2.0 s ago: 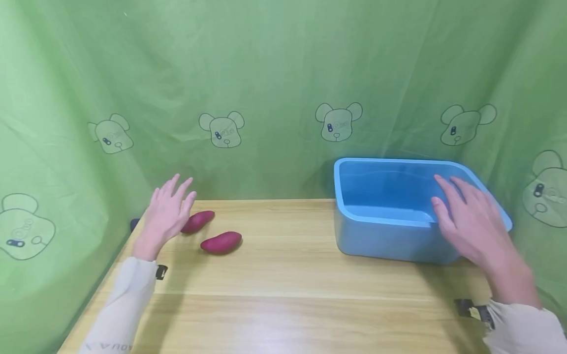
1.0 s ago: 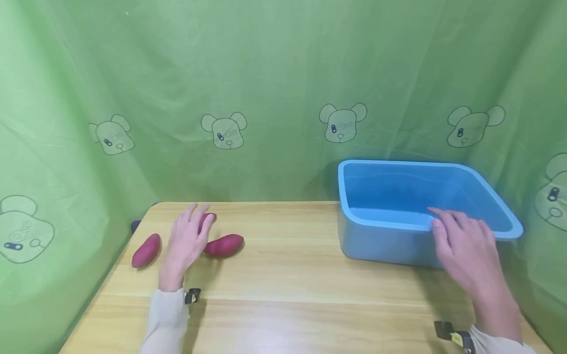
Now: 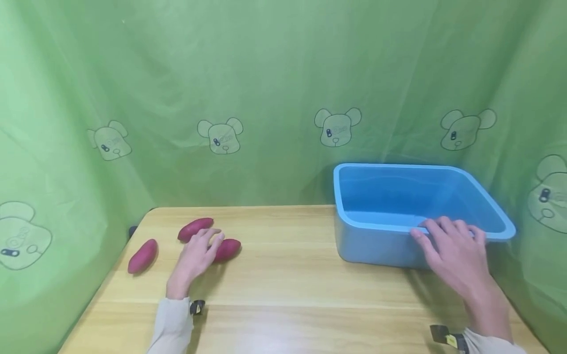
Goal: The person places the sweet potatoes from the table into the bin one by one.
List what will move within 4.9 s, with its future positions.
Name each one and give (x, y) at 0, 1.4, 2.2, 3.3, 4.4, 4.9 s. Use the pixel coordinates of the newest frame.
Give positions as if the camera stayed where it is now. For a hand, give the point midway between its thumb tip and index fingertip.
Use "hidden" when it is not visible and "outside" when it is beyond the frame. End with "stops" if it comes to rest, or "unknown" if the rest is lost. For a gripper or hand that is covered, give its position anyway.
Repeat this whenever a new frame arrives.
purple sweet potato: (222, 250) (222, 250) (222, 247) (222, 236) (219, 228) (220, 227)
left hand: (237, 232) (243, 246) (242, 242) (241, 231) (240, 223) (241, 221)

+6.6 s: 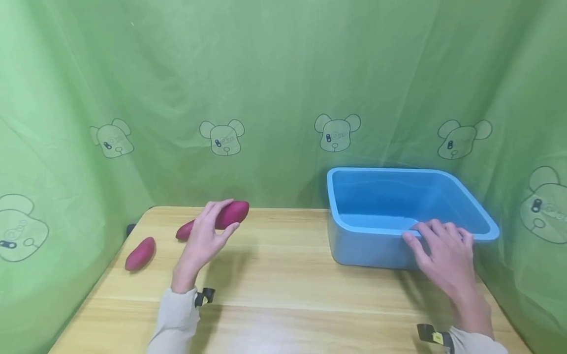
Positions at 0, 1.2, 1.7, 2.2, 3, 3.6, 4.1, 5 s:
purple sweet potato: (230, 215) (245, 208) (249, 206) (254, 205) (264, 203) (271, 201) (280, 200) (297, 200)
left hand: (251, 212) (265, 206) (270, 203) (275, 202) (284, 199) (291, 198) (298, 197) (316, 197)

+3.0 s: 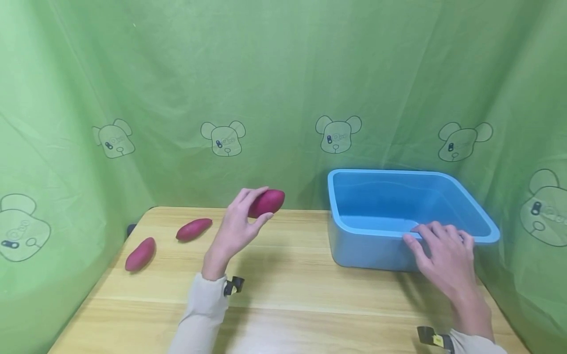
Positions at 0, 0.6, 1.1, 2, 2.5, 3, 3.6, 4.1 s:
purple sweet potato: (265, 204) (272, 202) (281, 201) (298, 201) (310, 204) (318, 204) (331, 205) (341, 204)
left hand: (285, 201) (292, 200) (299, 199) (317, 199) (328, 201) (336, 201) (348, 202) (358, 202)

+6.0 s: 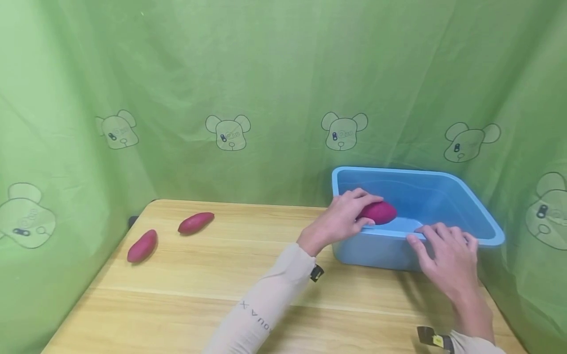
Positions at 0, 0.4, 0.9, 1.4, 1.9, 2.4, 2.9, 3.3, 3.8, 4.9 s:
left hand: (391, 210) (395, 214) (390, 215) (384, 216) (376, 212) (366, 212) (352, 217) (341, 217) (318, 213) (277, 206)

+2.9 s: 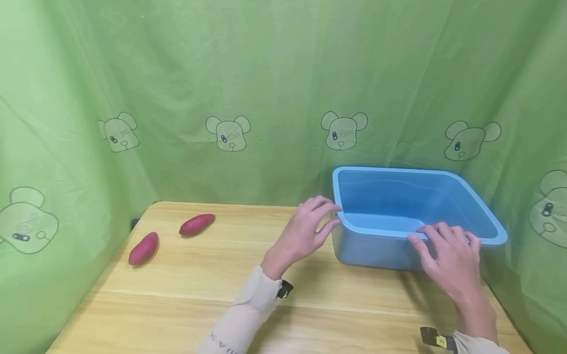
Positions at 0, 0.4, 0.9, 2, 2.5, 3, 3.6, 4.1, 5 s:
left hand: (353, 216) (342, 216) (319, 213) (278, 206) (266, 205) (249, 205) (234, 210) (224, 214) (222, 219)

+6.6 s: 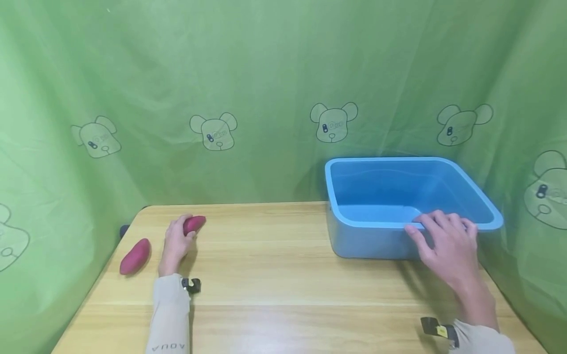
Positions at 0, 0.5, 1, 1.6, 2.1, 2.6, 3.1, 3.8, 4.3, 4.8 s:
purple sweet potato: (190, 226) (190, 225) (188, 223) (185, 216) (186, 215) (186, 210) (188, 208) (192, 203) (194, 201) (196, 201)
left hand: (207, 222) (206, 221) (205, 220) (203, 213) (203, 212) (203, 208) (205, 205) (207, 201) (210, 200) (212, 199)

